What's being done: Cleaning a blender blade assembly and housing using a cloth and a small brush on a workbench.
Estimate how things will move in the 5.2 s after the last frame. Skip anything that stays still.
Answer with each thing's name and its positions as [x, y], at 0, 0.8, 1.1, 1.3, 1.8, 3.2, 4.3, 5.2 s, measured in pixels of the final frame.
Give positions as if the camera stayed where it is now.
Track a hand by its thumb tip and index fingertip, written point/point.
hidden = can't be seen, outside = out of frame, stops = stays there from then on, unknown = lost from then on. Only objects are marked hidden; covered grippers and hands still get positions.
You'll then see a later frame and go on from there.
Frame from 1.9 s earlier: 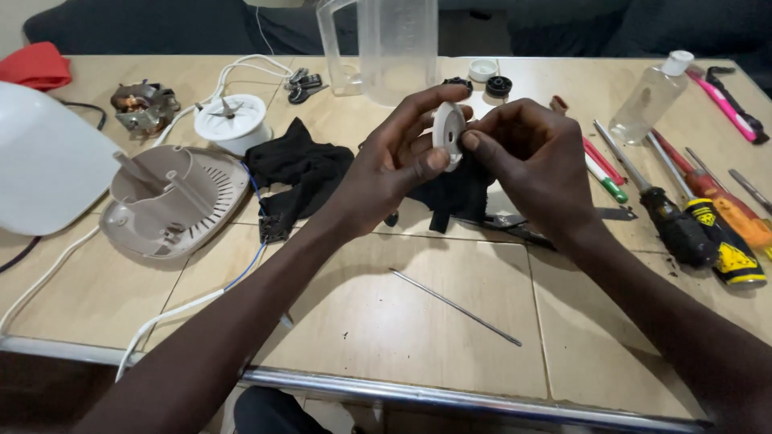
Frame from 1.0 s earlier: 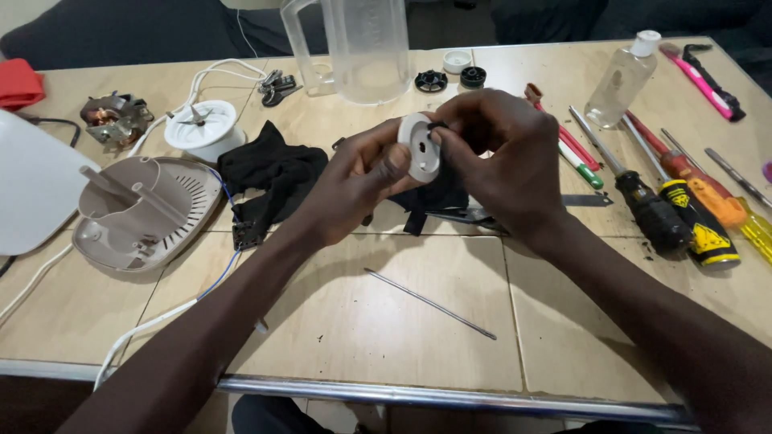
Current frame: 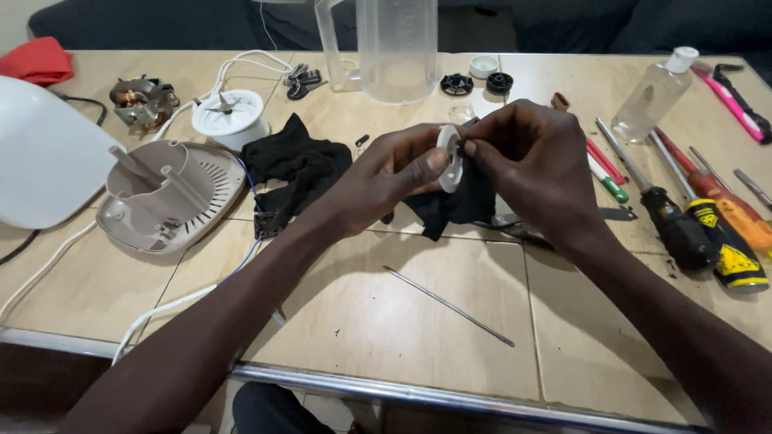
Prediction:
grey round plastic disc: [449, 158] [425, 123] [437, 137] [436, 136] [446, 137] [423, 122] [220, 100] [225, 98]
black cloth with a strap: [458, 199] [458, 179] [461, 193] [455, 193] [458, 195] [442, 196] [433, 192] [459, 148]
clear plastic blender jug: [397, 48] [397, 48] [397, 48] [397, 48] [397, 48] [397, 48] [397, 48] [403, 18]
left hand: [444, 157]/[472, 131] [394, 121]/[445, 85] [423, 156]/[451, 87] [431, 156]/[448, 91] [433, 154]/[458, 95] [435, 146]/[434, 85] [232, 116]/[210, 62] [356, 4]/outside
right hand: [462, 148]/[464, 134] [472, 118]/[486, 107] [455, 136]/[459, 120] [455, 144]/[452, 122] [468, 131]/[470, 123] [453, 177]/[452, 176] [467, 187]/[462, 186] [489, 140]/[488, 133]

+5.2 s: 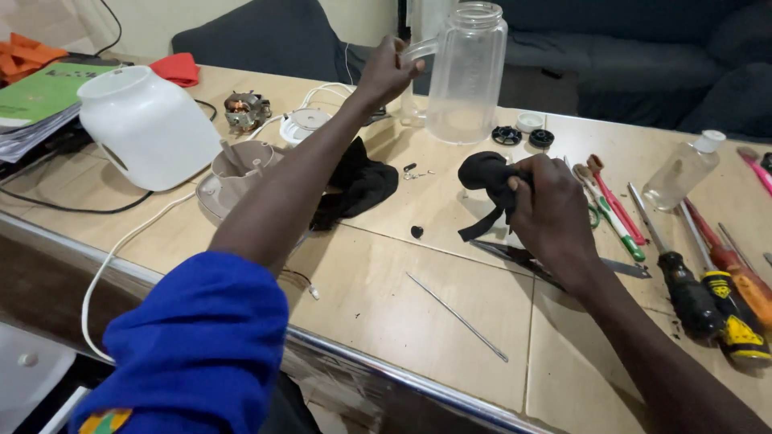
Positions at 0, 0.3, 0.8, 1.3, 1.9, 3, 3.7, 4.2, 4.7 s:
black cloth with a strap: [490, 183] [474, 200] [467, 202] [485, 188] [484, 201] [484, 201] [495, 206] [512, 173] [498, 195]
clear plastic blender jug: [466, 75] [479, 77] [491, 77] [452, 60] [443, 90] [428, 85] stops
small black bushing: [417, 231] [417, 231] [417, 231] [417, 231] hidden [499, 173] [482, 163] [484, 165] hidden
left hand: [429, 59]/[407, 50] [430, 72]/[425, 81] [465, 75]/[449, 85] [436, 27]/[433, 40] [425, 70]/[413, 69] [488, 147]/[483, 130] [482, 169]/[482, 161] [480, 162]/[486, 158] [482, 175]/[481, 173]
right hand: [518, 182]/[519, 176] [497, 201]/[496, 194] [487, 208]/[491, 199] [509, 188]/[512, 190] [418, 235]/[399, 223] [499, 162]/[500, 168] [506, 174]/[502, 180] [533, 150]/[539, 145] [494, 172]/[506, 166]

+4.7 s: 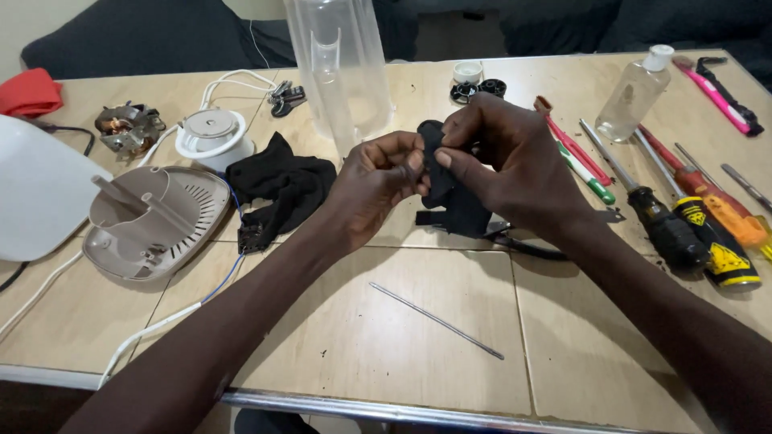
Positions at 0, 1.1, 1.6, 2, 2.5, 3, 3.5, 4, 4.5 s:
black cloth with a strap: [451, 187] [446, 175] [446, 171] [447, 181] [462, 167] [449, 186] [453, 173] [453, 175] [466, 186]
left hand: [427, 160]/[425, 158] [433, 149]/[423, 169] [422, 137]/[420, 158] [426, 142]/[423, 165] [432, 144]/[437, 155] [437, 154]/[423, 169] [436, 159]/[433, 150] [427, 144]/[422, 154] [443, 162]/[435, 169]
right hand: [439, 158]/[452, 148] [443, 149]/[448, 131] [447, 156]/[453, 136] [437, 149]/[442, 128] [463, 124]/[465, 109] [446, 144]/[460, 140] [452, 143]/[474, 142] [468, 134]/[486, 127] [461, 138]/[470, 130]

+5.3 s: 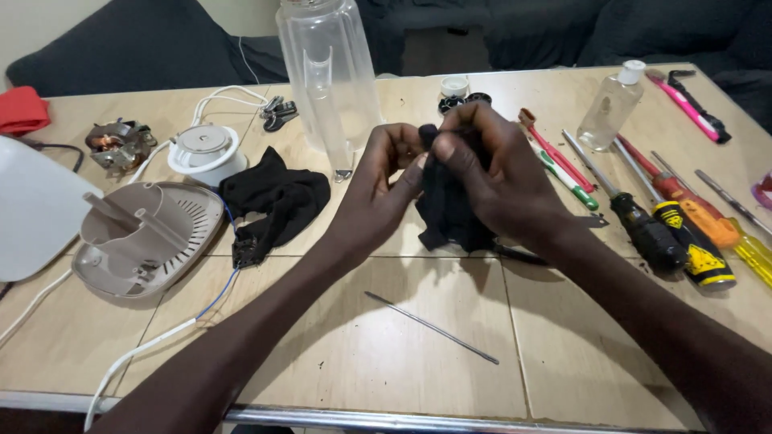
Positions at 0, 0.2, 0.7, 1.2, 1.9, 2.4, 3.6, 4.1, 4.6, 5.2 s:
black cloth with a strap: [450, 193] [453, 188] [447, 210] [441, 209] [424, 203] [422, 207] [420, 211] [409, 217] stops
small black bushing: hidden hidden hidden hidden hidden hidden hidden [428, 154] [408, 151] [388, 147]
thin metal rod: [432, 327] [432, 327] [432, 327] [432, 327] [432, 327] [432, 327] [432, 327] [432, 327] [433, 325] [459, 211]
left hand: [424, 159]/[420, 148] [454, 183]/[456, 158] [426, 166]/[429, 160] [423, 161]/[418, 161] [421, 162]/[418, 151] [414, 149]/[421, 158] [406, 148]/[409, 169] [417, 150]/[427, 135] [384, 135]/[380, 127] [387, 143]/[395, 130]
right hand: [436, 142]/[439, 139] [453, 120]/[462, 127] [441, 148]/[436, 142] [436, 151]/[425, 144] [432, 168]/[440, 129] [421, 167]/[432, 145] [425, 160]/[426, 148] [440, 159]/[435, 146] [404, 321]/[419, 311] [442, 185]/[424, 125]

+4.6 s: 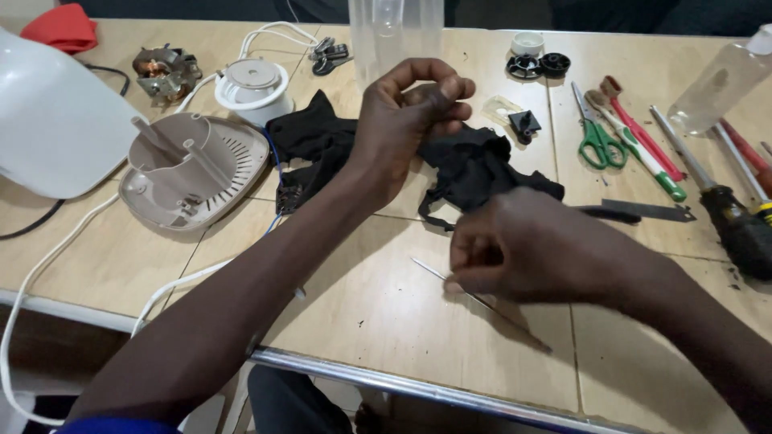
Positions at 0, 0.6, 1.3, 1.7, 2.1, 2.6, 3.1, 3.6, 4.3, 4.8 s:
black cloth with a strap: [480, 171] [480, 171] [480, 171] [480, 171] [480, 171] [485, 177] [487, 172] [494, 182] [489, 173] [482, 171]
small black bushing: [483, 108] [456, 103] [475, 103] [484, 103] [475, 99] hidden hidden hidden hidden hidden
thin metal rod: [480, 303] [536, 183] [610, 51] [529, 104] [513, 116] [521, 115] [522, 114] [531, 153] [513, 123] [511, 114]
left hand: [458, 86]/[453, 78] [457, 98]/[468, 83] [467, 101]/[483, 88] [478, 103]/[487, 89] [485, 111]/[477, 88] [460, 115]/[458, 111] [463, 91]/[451, 99] [471, 116]/[454, 116] [455, 97]/[458, 92] [456, 98]/[463, 84]
right hand: [450, 293]/[467, 285] [520, 151]/[510, 78] [587, 39]/[634, 29] [523, 103]/[556, 104] [525, 140]/[519, 128] [509, 149]/[516, 143] [531, 123]/[526, 148] [548, 161]/[545, 180] [518, 123]/[513, 162] [522, 114]/[525, 140]

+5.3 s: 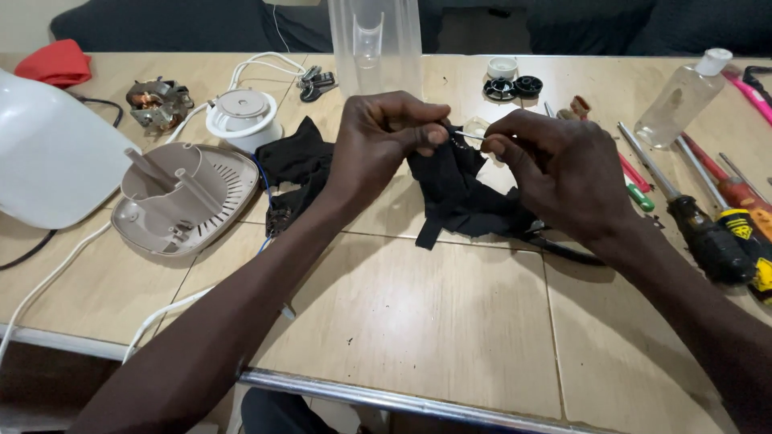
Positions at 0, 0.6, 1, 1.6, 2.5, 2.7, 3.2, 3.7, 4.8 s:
black cloth with a strap: [461, 190] [458, 190] [457, 186] [461, 185] [459, 184] [460, 193] [470, 207] [464, 216] [460, 241]
left hand: [448, 130]/[450, 114] [454, 135]/[456, 118] [447, 129]/[457, 101] [456, 143]/[468, 79] [454, 107]/[464, 97] [465, 126]/[471, 111] [471, 153]/[483, 137] [480, 149]/[476, 139] [466, 159]/[473, 163]
right hand: [485, 140]/[492, 147] [485, 143]/[471, 162] [489, 139]/[489, 145] [489, 135]/[473, 150] [493, 134]/[488, 138] [484, 148]/[496, 123] [479, 153]/[453, 159] [490, 156]/[500, 170] [480, 171]/[495, 190]

